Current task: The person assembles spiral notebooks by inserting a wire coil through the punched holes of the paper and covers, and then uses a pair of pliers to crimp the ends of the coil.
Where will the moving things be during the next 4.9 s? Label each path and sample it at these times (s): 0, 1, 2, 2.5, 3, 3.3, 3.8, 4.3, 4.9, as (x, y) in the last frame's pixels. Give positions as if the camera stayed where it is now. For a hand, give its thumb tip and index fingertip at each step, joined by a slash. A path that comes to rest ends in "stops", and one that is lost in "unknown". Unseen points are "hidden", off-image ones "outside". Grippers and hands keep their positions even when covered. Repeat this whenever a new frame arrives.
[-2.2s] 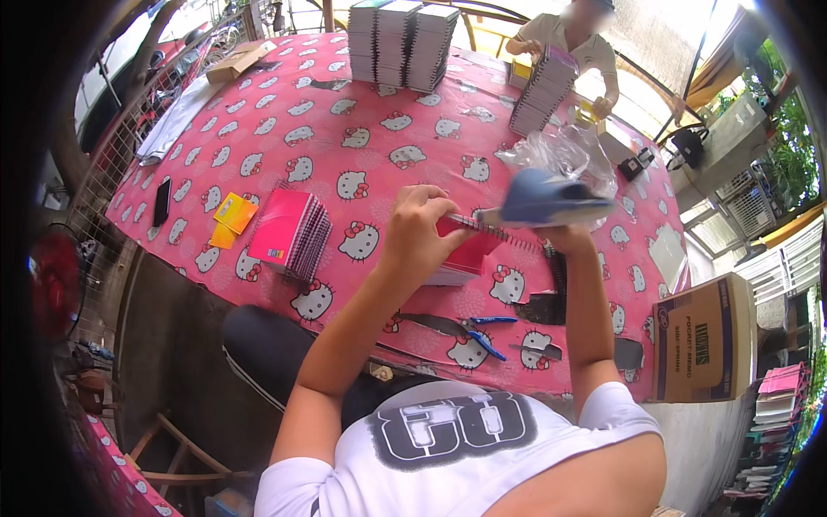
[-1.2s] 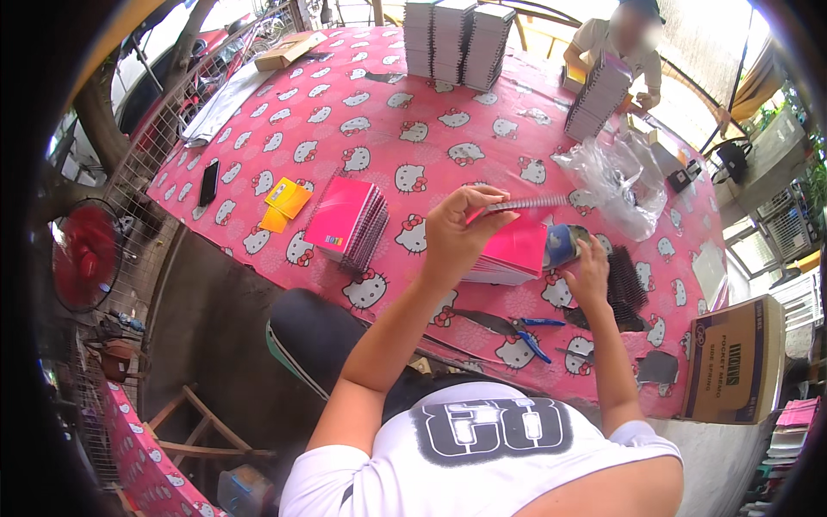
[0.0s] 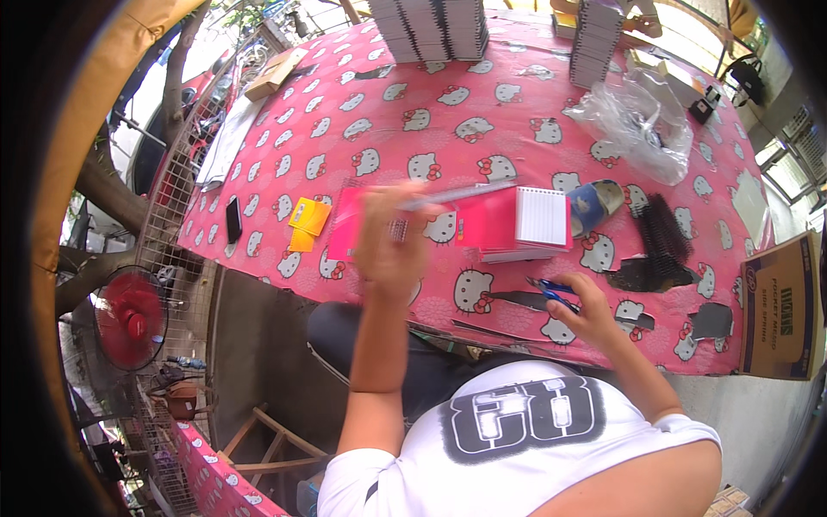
pink notebook: (446, 200) (357, 225) (352, 224) (358, 219) stops
pink notebook: (541, 216) (541, 216) (541, 216) (541, 216) (541, 216) (527, 213) (535, 198) (528, 206) (542, 204)
pink cover sheet: (486, 220) (486, 220) (486, 220) (481, 213) (472, 152) (525, 214) hidden hidden hidden
left hand: (430, 201)/(421, 187) (375, 184)/(376, 172) (300, 250)/(332, 236) (298, 249)/(300, 248) (281, 264)/(276, 264) (366, 213)/(355, 201) (504, 201)/(504, 167) (537, 200)/(531, 174) (562, 201)/(556, 188)
right hand: (551, 306)/(553, 285) (550, 300)/(552, 291) (399, 188)/(375, 178) (473, 213)/(480, 188) (487, 145)/(480, 130) (537, 195)/(535, 168) (562, 200)/(568, 181) (540, 218)/(553, 197) (637, 219)/(640, 203)

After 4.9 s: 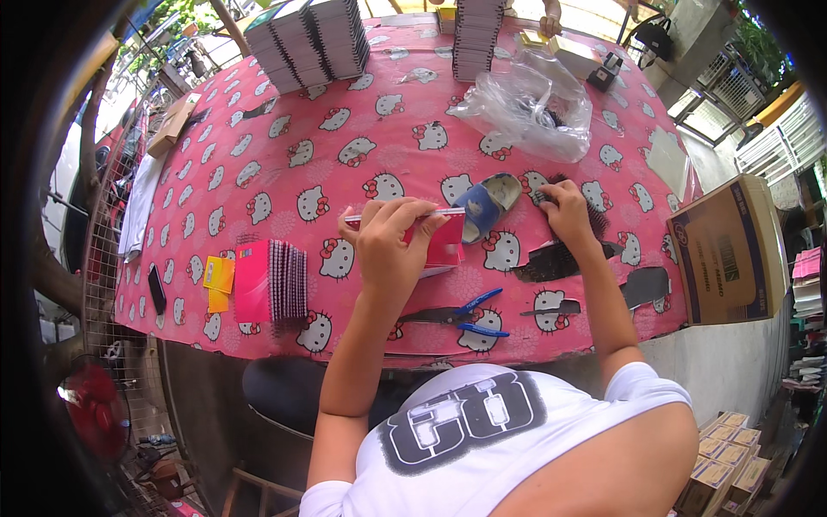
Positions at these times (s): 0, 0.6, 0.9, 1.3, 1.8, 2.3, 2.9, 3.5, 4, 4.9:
blue slide sandal: (486, 204) (486, 204) (486, 204) (486, 204) (486, 204) (540, 170) (496, 145) (415, 163) (490, 204) (471, 211)
blue-handled pliers: (474, 317) (474, 317) (474, 317) (474, 317) (474, 317) (474, 317) (474, 317) (474, 317) (474, 317) (458, 296)
pink notebook: (420, 225) (420, 228) (417, 231) (417, 231) (418, 234) (430, 235) (422, 238) (416, 234) (401, 229) (403, 243)
black wire coil: hidden (494, 210) (478, 215) (471, 215) (492, 216) (489, 218) (471, 207) (438, 201) (419, 206) (434, 235)
left hand: (439, 218)/(431, 205) (441, 225)/(431, 211) (438, 229)/(427, 213) (438, 231)/(429, 215) (439, 231)/(429, 215) (444, 225)/(422, 212) (411, 223)/(388, 203) (381, 225)/(365, 201) (391, 238)/(377, 229) (412, 270)/(407, 268)
right hand: (538, 206)/(538, 190) (478, 225)/(472, 210) (461, 225)/(468, 206) (450, 220)/(460, 211) (510, 172)/(503, 158) (499, 183)/(494, 146) (477, 182)/(463, 147) (441, 181)/(422, 152) (505, 234)/(505, 208) (464, 290)/(446, 292)

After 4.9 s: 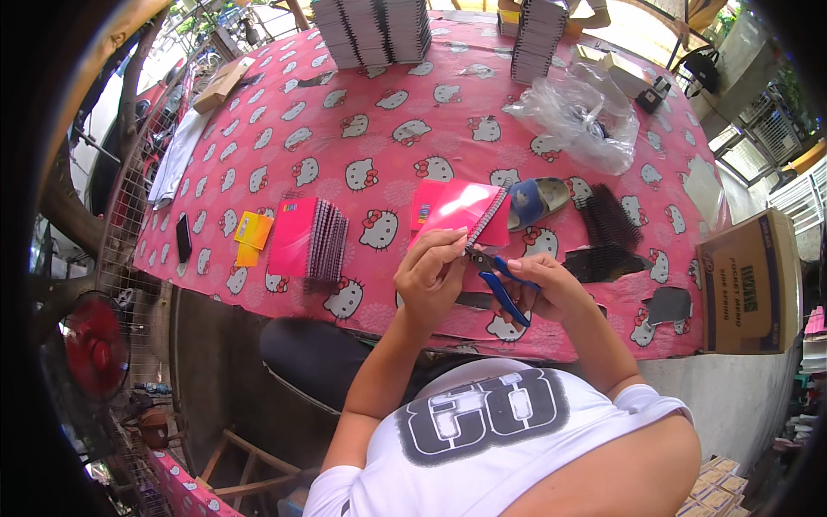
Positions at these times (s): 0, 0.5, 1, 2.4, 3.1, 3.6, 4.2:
blue-handled pliers: (501, 278) (511, 311) stops
pink notebook: (461, 215) (282, 234) (292, 233) stops
pink notebook: (425, 207) (425, 207) (462, 200) (477, 202) stops
black wire coil: (486, 217) (308, 235) (318, 236) hidden hidden hidden hidden
black wire coil: hidden hidden hidden (552, 206) (530, 204) (507, 202) (544, 209)
left hand: (462, 245)/(459, 241) (260, 250)/(260, 260) (268, 252)/(254, 249) (478, 201)/(474, 193) (483, 201)/(478, 192) (479, 206)/(473, 193) (483, 209)/(474, 198)
right hand: (509, 271)/(490, 273) (517, 300)/(522, 278) (506, 208)/(524, 189) (541, 207)/(542, 188) (513, 212)/(515, 197) (491, 207)/(506, 191) (549, 188)/(541, 171)

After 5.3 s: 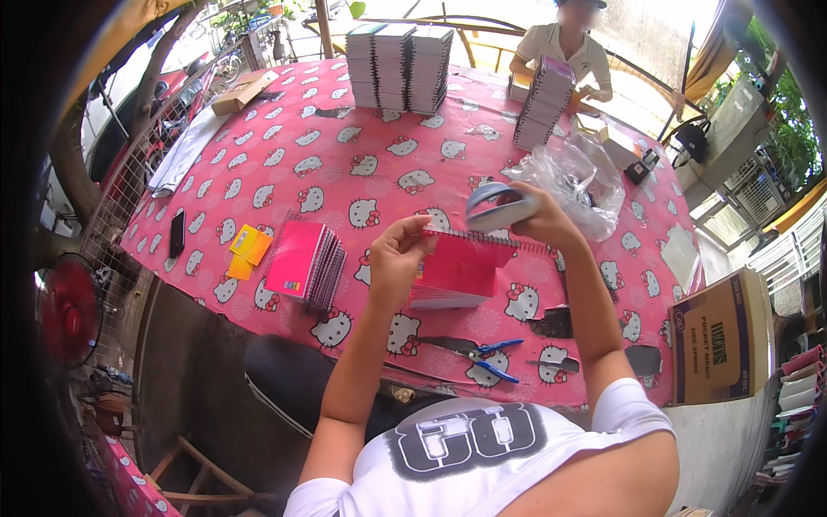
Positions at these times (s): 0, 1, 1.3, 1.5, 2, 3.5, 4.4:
blue slide sandal: (501, 207) (530, 254) stops
blue-handled pliers: (488, 358) (501, 347) (491, 315) (480, 327) (502, 356) stops
pink notebook: (463, 261) (454, 262) (456, 262) (460, 262) (290, 256) stops
pink notebook: hidden (428, 256) (428, 256) (428, 256) (428, 256) (453, 262) (459, 259)
black wire coil: (488, 239) (477, 267) (479, 266) (480, 265) (302, 270) hidden hidden
left hand: (436, 237)/(431, 220) (470, 292)/(465, 281) (464, 294)/(463, 284) (457, 292)/(457, 285) (440, 280)/(436, 266) (423, 262)/(412, 227) (464, 251)/(462, 242)
right hand: (510, 220)/(498, 189) (493, 357)/(497, 331) (492, 326)/(490, 303) (489, 324)/(472, 322) (448, 293)/(429, 261) (480, 264)/(495, 254) (576, 261)/(574, 248)

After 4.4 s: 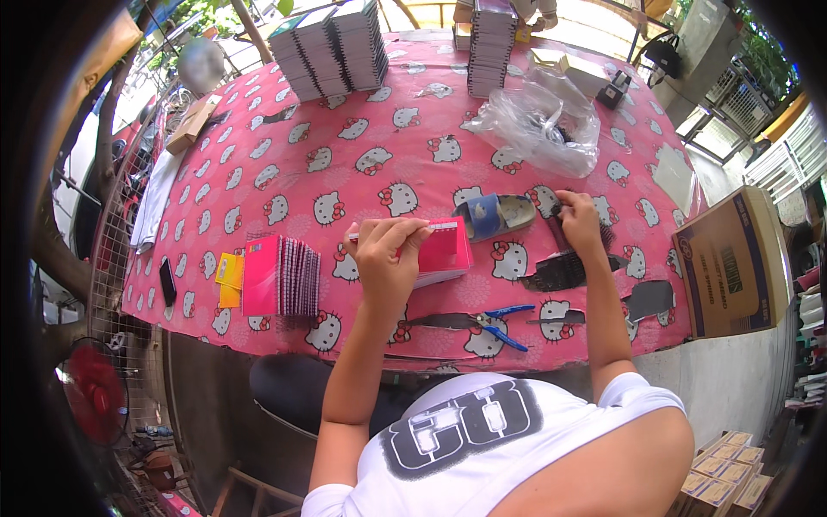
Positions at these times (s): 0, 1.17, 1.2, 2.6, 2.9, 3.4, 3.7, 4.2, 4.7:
blue slide sandal: (495, 215) (495, 215) (495, 215) (515, 164) (486, 207) (458, 204) stops
black wire coil: (563, 217) (453, 228) (453, 229) (493, 228) (474, 221) (465, 219) (452, 224) (450, 228) (448, 235)
left hand: (426, 228)/(421, 219) (433, 239)/(424, 226) (432, 239)/(424, 226) (440, 232)/(421, 219) (435, 227)/(418, 214) (435, 229)/(414, 220) (435, 234)/(416, 225) (424, 240)/(410, 227) (434, 245)/(409, 232)
right hand: (561, 207)/(555, 193) (446, 233)/(451, 221) (444, 232)/(450, 221) (500, 195)/(491, 170) (510, 214)/(506, 194) (458, 216)/(463, 207) (458, 227)/(460, 218) (446, 228)/(459, 224) (447, 235)/(459, 229)

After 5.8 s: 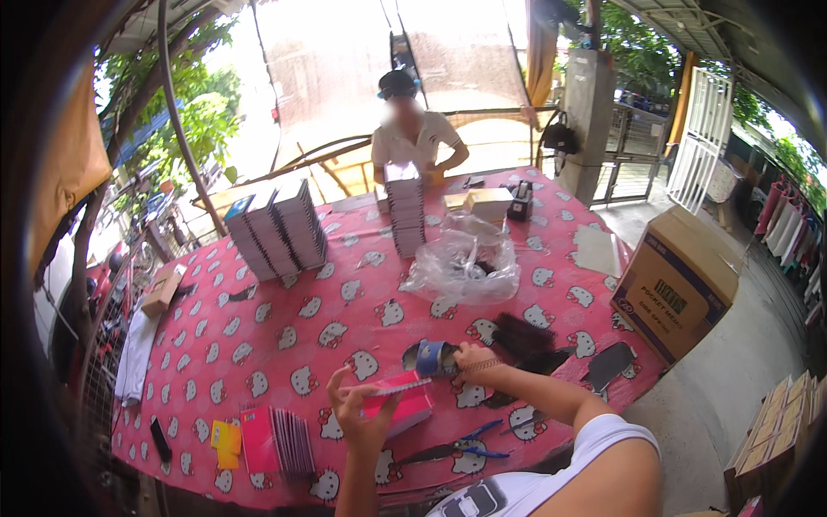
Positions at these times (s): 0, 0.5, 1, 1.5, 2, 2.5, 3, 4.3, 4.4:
blue slide sandal: (433, 358) (432, 326) (443, 332) (409, 364) stops
black wire coil: (452, 375) (462, 367) (452, 370) (435, 367) (437, 371) (435, 372) (434, 371) (417, 380) (411, 379)
left hand: (396, 396)/(379, 392) (411, 388)/(390, 382) (411, 386)/(390, 378) (410, 383)/(390, 378) (411, 387)/(393, 383) (405, 391)/(393, 380) (402, 389)/(392, 383) (413, 388)/(394, 380) (411, 386)/(392, 379)
right hand: (457, 384)/(460, 360) (452, 344)/(436, 323) (448, 352)/(430, 332) (440, 358)/(437, 355) (448, 376)/(441, 362) (442, 378)/(439, 355) (448, 386)/(447, 357) (423, 391)/(428, 374) (421, 399)/(420, 381)

